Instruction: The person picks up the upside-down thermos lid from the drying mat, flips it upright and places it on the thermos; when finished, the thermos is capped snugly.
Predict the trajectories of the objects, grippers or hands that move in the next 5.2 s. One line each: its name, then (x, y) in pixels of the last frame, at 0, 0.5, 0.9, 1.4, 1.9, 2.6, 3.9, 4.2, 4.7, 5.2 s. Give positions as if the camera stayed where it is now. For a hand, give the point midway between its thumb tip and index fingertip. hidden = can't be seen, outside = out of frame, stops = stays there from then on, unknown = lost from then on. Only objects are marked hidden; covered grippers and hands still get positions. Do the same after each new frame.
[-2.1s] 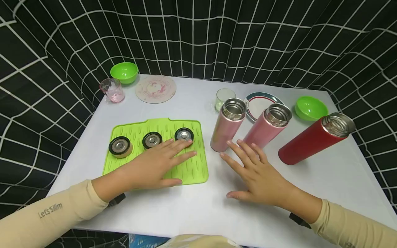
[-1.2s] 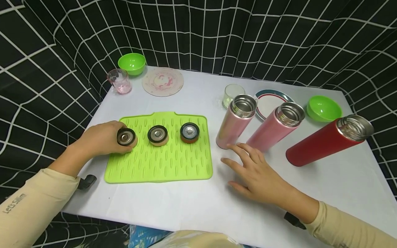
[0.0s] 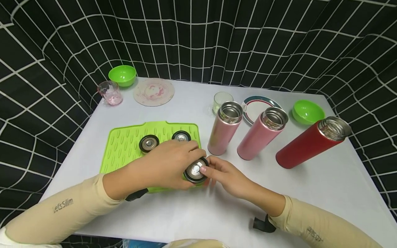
pink thermos lid with steel top: (197, 170) (201, 164) (200, 161) (206, 158) (221, 113) (233, 106) stops
left hand: (202, 172) (211, 165) (208, 160) (215, 166) (225, 119) (238, 108) (235, 107) (238, 108) stops
right hand: (204, 171) (207, 163) (214, 162) (220, 162) (240, 135) (224, 127) stops

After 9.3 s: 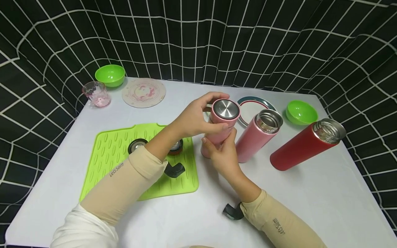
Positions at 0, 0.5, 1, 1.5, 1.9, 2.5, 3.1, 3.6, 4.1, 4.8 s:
left hand: (232, 112) (234, 114) (232, 113) (232, 113) (230, 113) (232, 113) (234, 114) (234, 114) (233, 114) (173, 127)
right hand: (216, 131) (217, 131) (216, 132) (217, 132) (217, 132) (217, 132) (216, 132) (217, 132) (218, 133) (222, 169)

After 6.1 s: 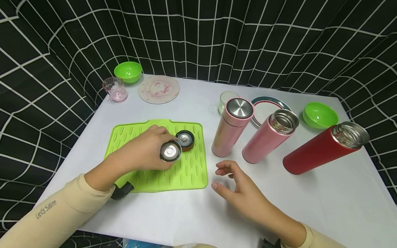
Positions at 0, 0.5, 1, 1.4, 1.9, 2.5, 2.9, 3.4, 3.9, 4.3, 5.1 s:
pink thermos lid with steel top: (171, 152) (206, 170) (210, 163) (210, 163) (208, 162) (203, 154) (204, 153) (246, 147) (252, 158) (250, 159) (249, 160)
pink steel thermos bottle: (269, 136) (269, 136) (269, 136) (269, 136) (269, 136) (269, 137) (263, 144) (236, 179) (232, 170) (230, 172) (231, 174)
left hand: (177, 153) (213, 172) (216, 161) (214, 166) (214, 168) (209, 158) (211, 157) (251, 152) (257, 162) (256, 163) (260, 162)
right hand: (218, 176) (213, 174) (219, 167) (226, 162) (233, 160) (268, 140) (252, 153) (229, 180) (230, 185) (229, 186) (232, 182)

